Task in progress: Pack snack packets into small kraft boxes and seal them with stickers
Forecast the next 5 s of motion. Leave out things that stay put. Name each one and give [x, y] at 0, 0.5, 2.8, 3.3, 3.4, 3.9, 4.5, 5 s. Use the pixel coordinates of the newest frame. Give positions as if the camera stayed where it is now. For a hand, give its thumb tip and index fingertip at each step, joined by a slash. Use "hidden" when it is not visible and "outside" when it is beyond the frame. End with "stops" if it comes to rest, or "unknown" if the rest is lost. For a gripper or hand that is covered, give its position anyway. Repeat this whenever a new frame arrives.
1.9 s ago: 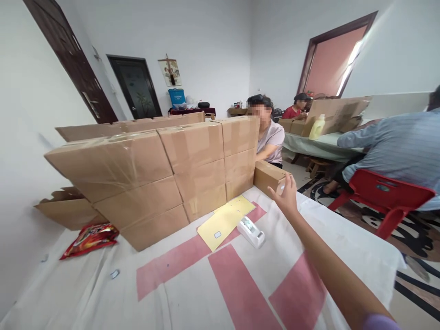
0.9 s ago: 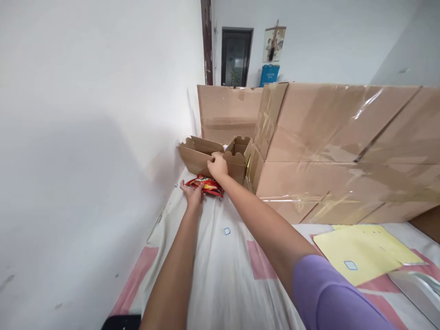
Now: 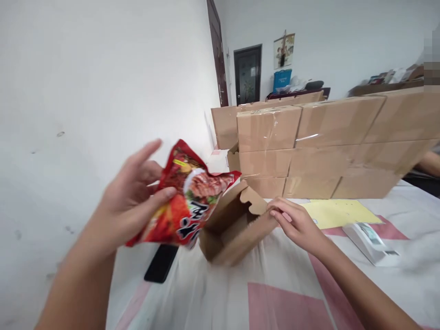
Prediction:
red snack packet: [187, 200] [240, 225] [311, 298] [311, 298] [311, 298] hidden hidden hidden
small kraft box: [237, 225] [254, 275] outside outside [308, 324] [309, 323] [310, 312] [306, 310]
left hand: [174, 191]/[158, 144] [230, 217]/[229, 172] [240, 318]/[244, 278] [255, 301]/[258, 267] [253, 291]/[249, 255] [256, 285]/[266, 271] [299, 320]/[293, 279] [300, 319]/[293, 277]
right hand: [273, 208]/[271, 215] [296, 231]/[293, 239] outside outside/[349, 309] [354, 311]/[350, 269] [354, 307]/[339, 287] [354, 295]/[338, 284] [390, 243]/[388, 241]

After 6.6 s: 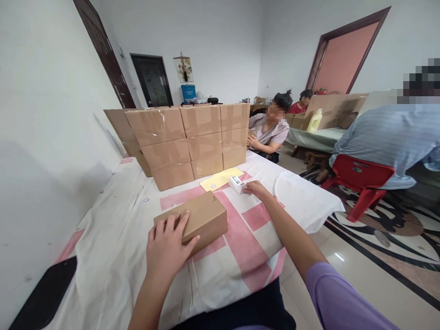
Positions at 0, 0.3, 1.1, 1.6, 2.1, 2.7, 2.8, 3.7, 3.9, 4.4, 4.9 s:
small kraft box: [193, 223] [193, 224] [191, 219] [187, 222] [178, 226] [179, 239] [179, 239] [183, 238] [184, 237] stops
strip of clear tape: hidden hidden hidden [210, 196] [188, 210] [179, 214] [180, 215] [176, 214] [178, 213] [184, 214] [190, 214]
left hand: [191, 233]/[186, 213] [191, 233]/[187, 213] [192, 232]/[185, 213] [191, 237]/[185, 220] [198, 238]/[188, 222] [173, 213]/[177, 217] [173, 213]/[176, 218] [170, 209]/[169, 214] [172, 210]/[171, 215] [177, 211]/[175, 214] [182, 208]/[180, 213]

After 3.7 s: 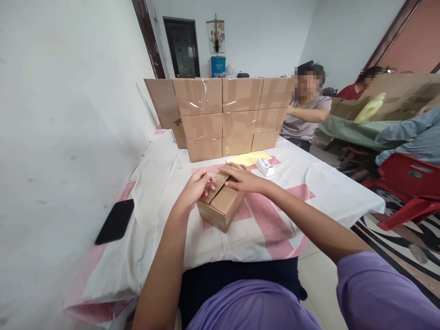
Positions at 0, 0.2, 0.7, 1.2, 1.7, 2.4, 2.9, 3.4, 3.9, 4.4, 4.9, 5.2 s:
strip of clear tape: [218, 180] [219, 179] [223, 181] [228, 182] [227, 182] [233, 180] [229, 181] stops
left hand: [213, 174]/[212, 178] [215, 176]/[213, 180] [218, 177]/[216, 179] [221, 176]/[220, 180] [224, 175]/[222, 180] [233, 174]/[226, 179] [227, 176]/[223, 180] [229, 177]/[223, 181] [229, 182]/[220, 182] [229, 183]/[213, 182] [224, 180]/[214, 179] [225, 180]/[215, 180]
right hand: [225, 183]/[217, 170] [225, 182]/[217, 174] [233, 180]/[224, 178] [232, 182]/[224, 179] [235, 181]/[225, 178] [235, 181]/[225, 176] [236, 180]/[226, 177] [233, 182]/[225, 177] [236, 183]/[225, 178] [238, 188]/[233, 189] [239, 191]/[231, 184] [243, 191]/[234, 188]

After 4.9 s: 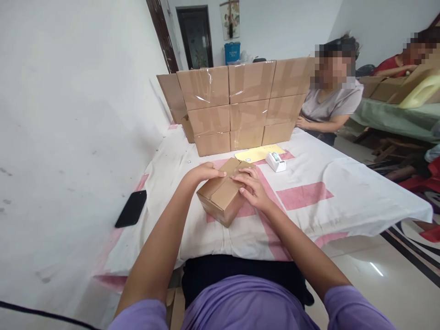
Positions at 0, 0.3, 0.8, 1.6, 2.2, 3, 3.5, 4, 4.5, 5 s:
small kraft box: [225, 193] [225, 192] [228, 189] [225, 199] [225, 199] [225, 199] [227, 185] [221, 184] stops
blue-edged white sticker: [247, 159] [247, 159] [247, 159] [247, 159] [248, 158] [246, 154] [256, 151] [246, 151] [248, 152] [258, 150]
left hand: [227, 175]/[217, 175] [227, 175]/[217, 175] [219, 176]/[218, 174] [206, 159]/[206, 160] [224, 172]/[225, 175] [219, 165]/[220, 169] [223, 171]/[225, 158] [223, 175]/[226, 176] [226, 183]/[229, 179] [228, 190]/[229, 180]
right hand: [240, 188]/[232, 180] [243, 188]/[236, 185] [249, 178]/[253, 161] [265, 166]/[256, 169] [250, 162]/[249, 160] [247, 156]/[248, 155] [256, 158]/[260, 150] [248, 157]/[247, 151] [250, 159]/[247, 156] [258, 155]/[257, 152]

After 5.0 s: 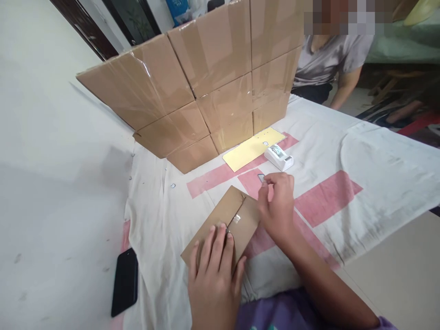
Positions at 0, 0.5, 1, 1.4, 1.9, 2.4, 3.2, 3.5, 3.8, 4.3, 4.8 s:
small kraft box: [222, 229] [221, 231] [219, 230] [217, 230] [214, 233] [212, 233] [215, 232] [218, 234] [221, 232] [221, 232] [219, 226]
blue-edged white sticker: [262, 179] [257, 196] [263, 201] [265, 197] [266, 203] [266, 204] hidden hidden hidden hidden [269, 202]
blue-edged white sticker: hidden hidden [255, 208] [255, 208] [255, 208] [257, 209] [259, 207] [259, 167] [246, 156] stops
left hand: [237, 255]/[234, 237] [232, 257]/[231, 232] [218, 254]/[231, 234] [217, 253]/[231, 233] [215, 254]/[229, 233] [215, 255]/[226, 236] [217, 251]/[230, 232] [221, 248]/[230, 233] [225, 248]/[229, 236] [224, 247]/[229, 236] [221, 247]/[233, 231]
right hand: [264, 185]/[262, 181] [255, 197]/[251, 195] [258, 203]/[262, 208] [259, 197]/[262, 202] [265, 208]/[255, 204] [266, 209]/[260, 206] [262, 202]/[261, 206] [261, 163]/[263, 165] [247, 157]/[246, 156] [260, 163]/[260, 165] [263, 202]/[260, 201]

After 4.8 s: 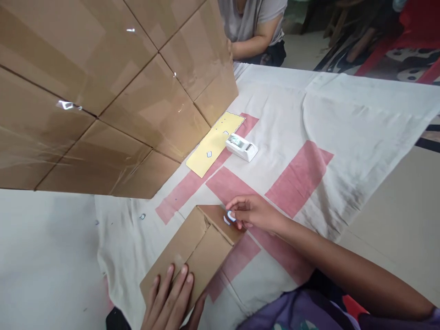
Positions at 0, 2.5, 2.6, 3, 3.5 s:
right hand: [226, 216]/[227, 212] [233, 211]/[231, 198] [235, 212]/[230, 197] [233, 215]/[222, 190] [223, 214]/[219, 199]

